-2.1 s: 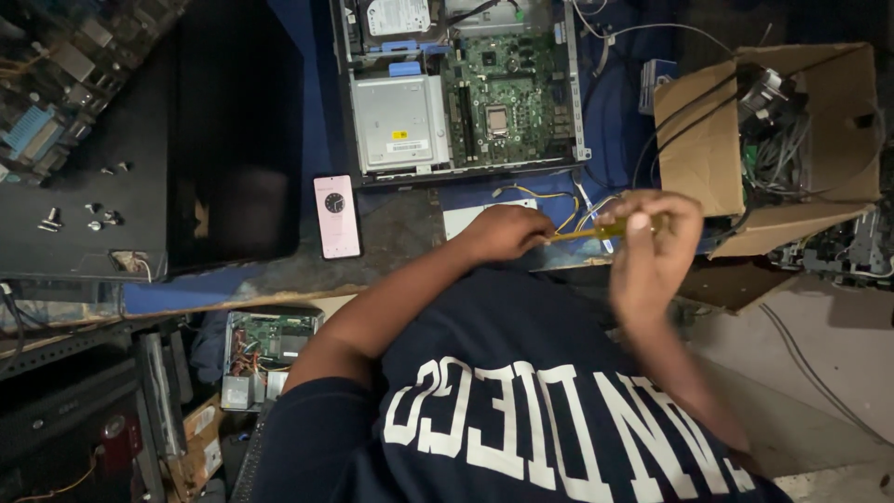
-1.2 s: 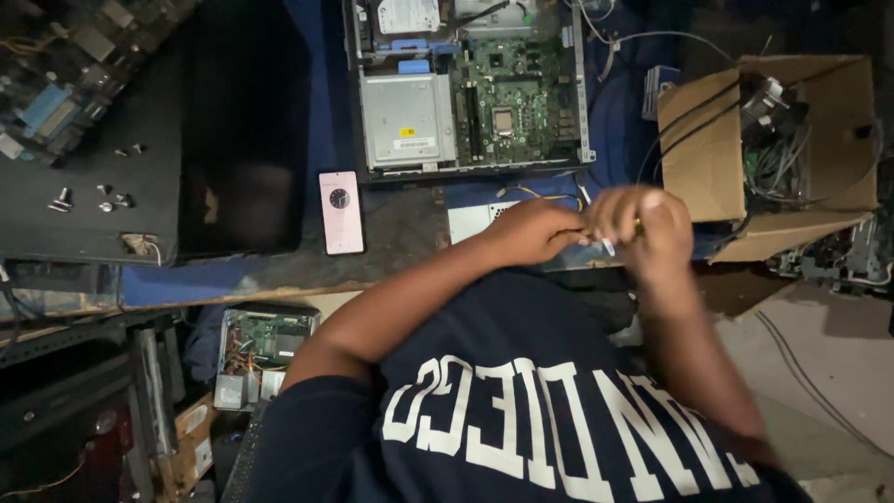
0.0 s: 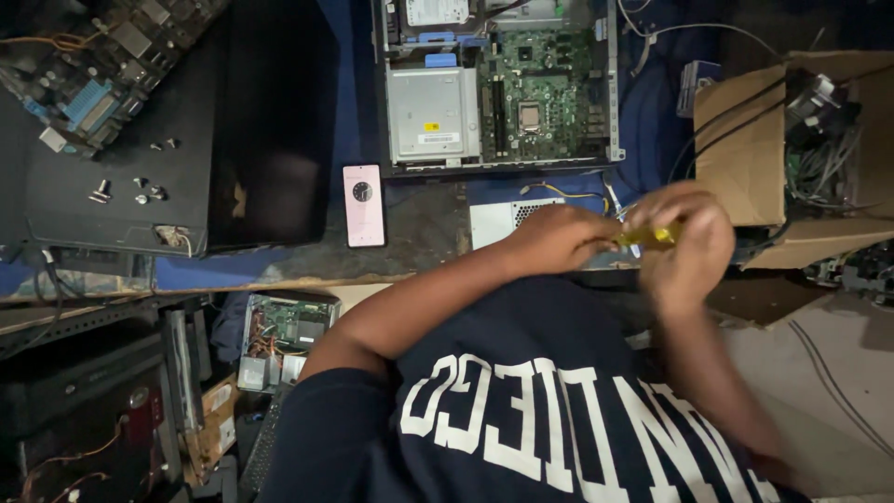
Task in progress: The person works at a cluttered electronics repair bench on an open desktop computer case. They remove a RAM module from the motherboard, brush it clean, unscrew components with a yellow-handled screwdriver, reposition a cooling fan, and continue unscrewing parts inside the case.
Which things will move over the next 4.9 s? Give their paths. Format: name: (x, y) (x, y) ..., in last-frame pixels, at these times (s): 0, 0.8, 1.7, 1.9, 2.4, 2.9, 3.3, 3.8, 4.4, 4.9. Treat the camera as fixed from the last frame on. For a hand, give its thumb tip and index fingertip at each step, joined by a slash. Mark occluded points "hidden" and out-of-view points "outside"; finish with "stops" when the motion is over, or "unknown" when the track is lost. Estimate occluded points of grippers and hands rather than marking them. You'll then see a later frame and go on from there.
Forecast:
yellow-handled screwdriver: (631, 239) (628, 262) (632, 237) (631, 244) (622, 234) (626, 237) (625, 241) (620, 245) (613, 250) (608, 253)
left hand: (611, 252)/(617, 240) (599, 262)/(607, 244) (603, 248)/(609, 236) (600, 248)/(600, 232) (602, 247)/(598, 232) (591, 247)/(590, 236) (583, 252)/(589, 236) (563, 253)/(567, 237) stops
right hand: (685, 211)/(671, 218) (628, 258)/(651, 247) (697, 205)/(657, 237) (618, 251)/(652, 233) (643, 243)/(652, 233) (698, 204)/(633, 229) (663, 212)/(631, 247) (617, 240)/(594, 253) (626, 224)/(608, 255) (607, 264)/(593, 252)

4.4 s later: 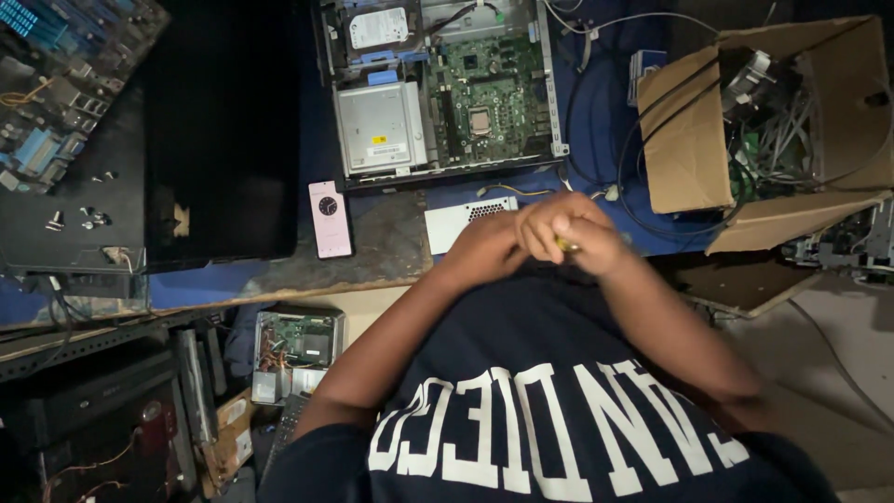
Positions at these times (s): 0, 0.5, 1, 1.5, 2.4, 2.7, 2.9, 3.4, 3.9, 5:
yellow-handled screwdriver: (557, 243) (546, 246) (557, 235) (553, 237) (669, 208) (665, 213) (665, 217) (553, 232) (477, 209) (459, 213)
silver power supply unit with wires: (471, 224) (471, 223) (474, 224) (475, 225) (486, 223) (486, 223) (486, 223) (487, 224) stops
left hand: (530, 249)/(536, 234) (532, 253)/(531, 232) (522, 244)/(525, 234) (528, 243)/(524, 234) (112, 242)/(98, 240) (106, 228)/(92, 223) (86, 235)/(71, 228) (484, 252)/(486, 214) (467, 226)/(471, 210) (458, 231)/(463, 212)
right hand: (562, 216)/(557, 248) (537, 256)/(539, 246) (623, 230)/(590, 219) (580, 254)/(557, 219) (778, 173)/(739, 185) (770, 186)/(720, 192) (769, 190)/(717, 195) (641, 202)/(606, 218) (481, 209)/(483, 203) (463, 216)/(460, 211)

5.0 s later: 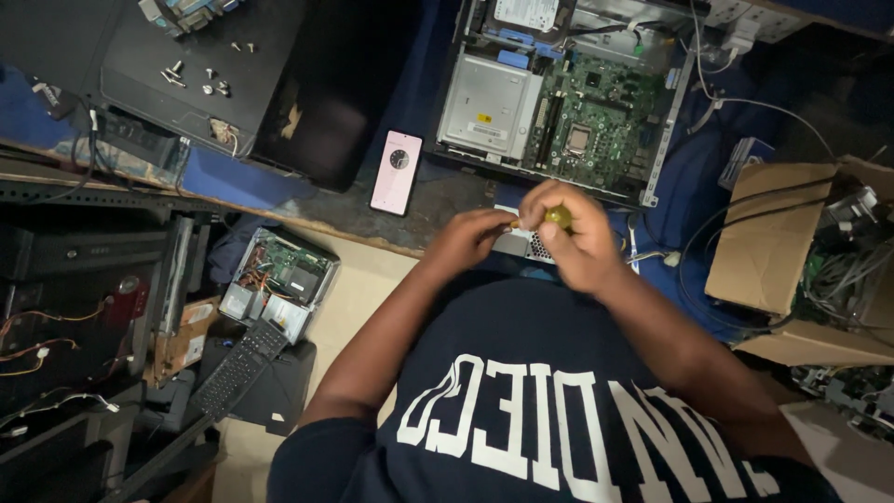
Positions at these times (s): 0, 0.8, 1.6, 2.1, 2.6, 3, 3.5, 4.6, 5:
yellow-handled screwdriver: (538, 221) hidden (525, 237) (529, 246) (534, 229) (531, 229) (532, 226) (548, 233) (573, 246)
silver power supply unit with wires: (528, 240) (514, 222) (518, 229) (517, 228) (523, 239) (515, 238) (524, 239) (529, 237) (536, 237)
left hand: (502, 232)/(516, 216) (509, 251)/(519, 228) (515, 245)/(520, 234) (516, 248)/(517, 241) (520, 240)/(528, 226) (520, 243)/(521, 224) (523, 238)/(516, 219) (505, 241)/(516, 216) (478, 227)/(485, 217)
right hand: (543, 226)/(536, 219) (524, 241)/(557, 254) (544, 232)/(523, 229) (574, 220)/(526, 252) (566, 235)/(537, 206) (526, 242)/(545, 200) (524, 235)/(548, 202) (558, 246)/(580, 211) (590, 265)/(619, 230)

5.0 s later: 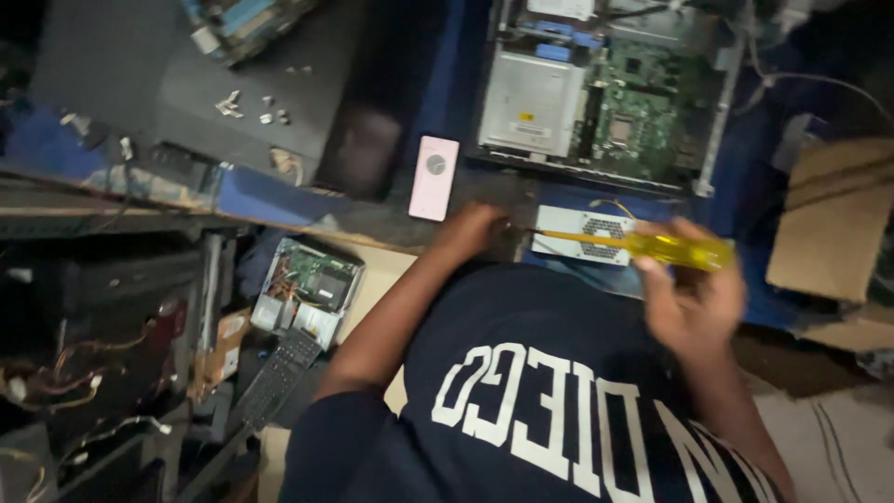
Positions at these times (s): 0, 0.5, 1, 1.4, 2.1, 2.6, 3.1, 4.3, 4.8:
yellow-handled screwdriver: (626, 243) (716, 244) (705, 252) (646, 264) (554, 212) (566, 224) (554, 227) (686, 252) (700, 265)
silver power supply unit with wires: (583, 236) (583, 236) (583, 236) (583, 236) (573, 230) (565, 249) (560, 226) stops
left hand: (511, 225)/(517, 213) (194, 113)/(190, 101) (174, 110)/(172, 89) (463, 250)/(461, 224) (524, 248)/(513, 234) (531, 248)/(533, 228) (517, 237)/(521, 224) (620, 250)/(631, 242) (647, 255)/(662, 251)
right hand: (645, 261)/(676, 224) (746, 251)/(794, 229) (735, 262)/(776, 241) (682, 275)/(711, 256) (587, 255)/(606, 196) (573, 273)/(610, 235) (566, 251)/(600, 227) (706, 266)/(746, 245) (703, 273)/(740, 259)

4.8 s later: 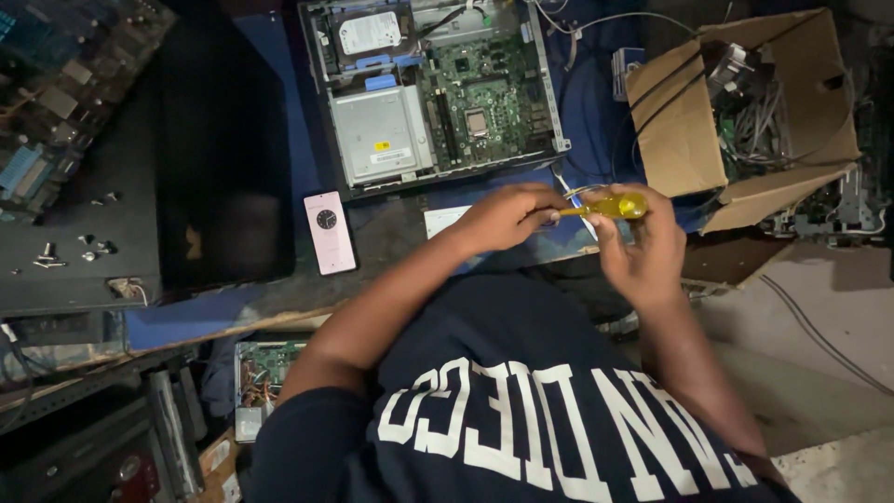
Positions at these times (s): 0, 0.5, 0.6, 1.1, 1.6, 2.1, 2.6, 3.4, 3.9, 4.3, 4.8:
yellow-handled screwdriver: (591, 210) (591, 210) (591, 210) (588, 212) (571, 212) (580, 193) (581, 195) (587, 195) (589, 193) (594, 199) (624, 203)
left hand: (554, 218)/(566, 209) (559, 219)/(571, 210) (558, 220)/(569, 211) (557, 221)/(565, 210) (492, 221)/(503, 195) (547, 225)/(560, 192) (575, 219)/(577, 198) (572, 214)/(575, 196) (565, 217)/(580, 193) (565, 227)/(585, 198) (520, 226)/(529, 213)
right hand: (597, 215)/(618, 190) (600, 217)/(621, 189) (599, 219)/(619, 190) (645, 210)/(617, 195) (640, 197)/(606, 202) (658, 147)/(612, 185) (618, 185)/(627, 166) (662, 186)/(643, 151) (628, 194)/(632, 159) (599, 200)/(619, 157) (632, 204)/(661, 179)

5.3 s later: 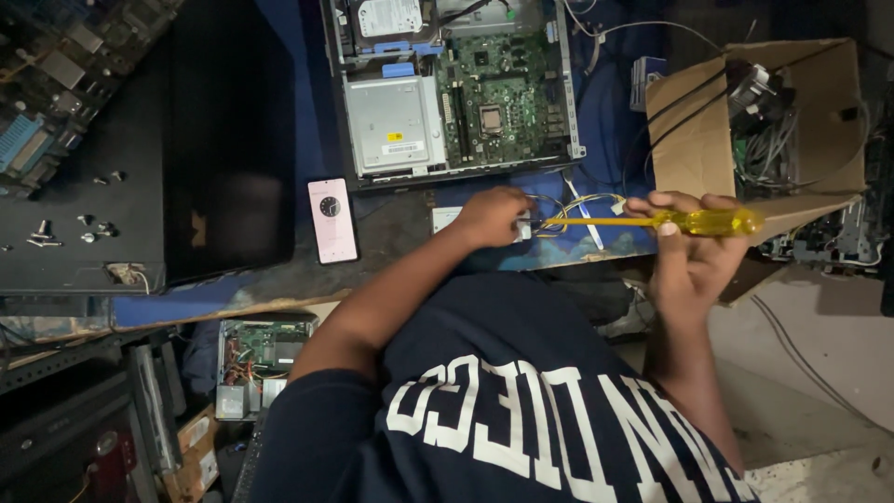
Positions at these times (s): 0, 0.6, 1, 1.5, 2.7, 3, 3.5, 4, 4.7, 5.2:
yellow-handled screwdriver: (652, 222) (691, 215) (670, 194) (669, 201) (504, 215) (502, 215) (496, 221) (487, 220) (474, 218) (476, 219)
silver power supply unit with wires: (482, 225) (489, 223) (489, 223) (489, 223) (496, 226) (497, 227) (495, 228) (463, 214) (492, 227) (491, 229)
left hand: (520, 228)/(541, 207) (395, 215)/(408, 200) (18, 222)/(17, 216) (18, 223)/(10, 203) (467, 226)/(473, 217) (466, 225)/(472, 215) (463, 226)/(468, 215) (460, 235)/(467, 219) (469, 225)/(460, 211) (477, 229)/(467, 218)
right hand: (666, 221)/(703, 201) (717, 215)/(736, 195) (702, 195)/(694, 177) (697, 199)/(692, 186) (510, 223)/(520, 194) (509, 225)/(518, 195) (504, 243)/(505, 211) (505, 223)/(526, 239) (519, 195)/(489, 188) (496, 250)/(479, 212)

